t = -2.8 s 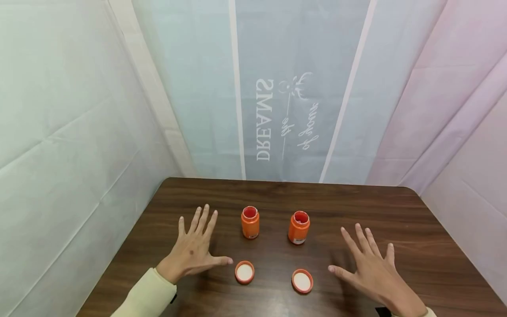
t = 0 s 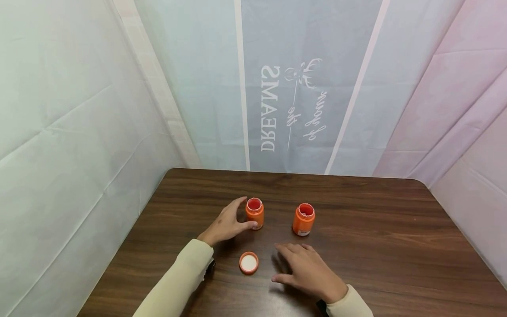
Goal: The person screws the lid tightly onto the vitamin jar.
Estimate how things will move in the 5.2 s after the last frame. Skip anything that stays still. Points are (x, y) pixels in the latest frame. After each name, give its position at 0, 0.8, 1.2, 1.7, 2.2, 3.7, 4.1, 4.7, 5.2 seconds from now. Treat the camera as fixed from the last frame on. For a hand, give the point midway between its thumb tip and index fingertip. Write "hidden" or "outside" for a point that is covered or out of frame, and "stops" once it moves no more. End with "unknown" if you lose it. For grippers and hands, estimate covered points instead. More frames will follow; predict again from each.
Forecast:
orange screw lid with white liner: (249, 262) (249, 262) (249, 262) (249, 262) (247, 262) (248, 257) (252, 254) (257, 250) (266, 244)
left hand: (255, 212) (258, 209) (259, 209) (259, 210) (260, 211) (263, 213) (263, 216) (262, 220) (262, 221)
right hand: (277, 265) (259, 264) (253, 265) (248, 267) (248, 269) (250, 261) (254, 259) (258, 252) (267, 245)

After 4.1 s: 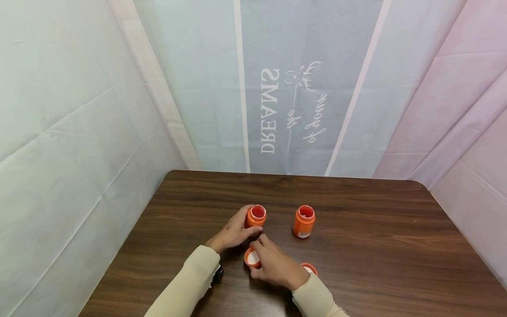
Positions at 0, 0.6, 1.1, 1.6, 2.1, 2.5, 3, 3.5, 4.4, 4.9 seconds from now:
orange vitamin jar: (256, 219) (254, 222) (253, 223) (254, 225) (255, 227) (255, 228) (255, 228) (255, 229) stops
orange screw lid with white liner: (253, 257) (258, 253) (266, 247) (271, 241) (273, 237) (274, 234) (273, 231) (271, 229) stops
left hand: (263, 219) (262, 223) (262, 225) (262, 227) (264, 230) (265, 230) (265, 231) (266, 232) (268, 234) (268, 235)
right hand: (254, 263) (259, 256) (268, 249) (272, 243) (275, 240) (274, 237) (273, 233) stops

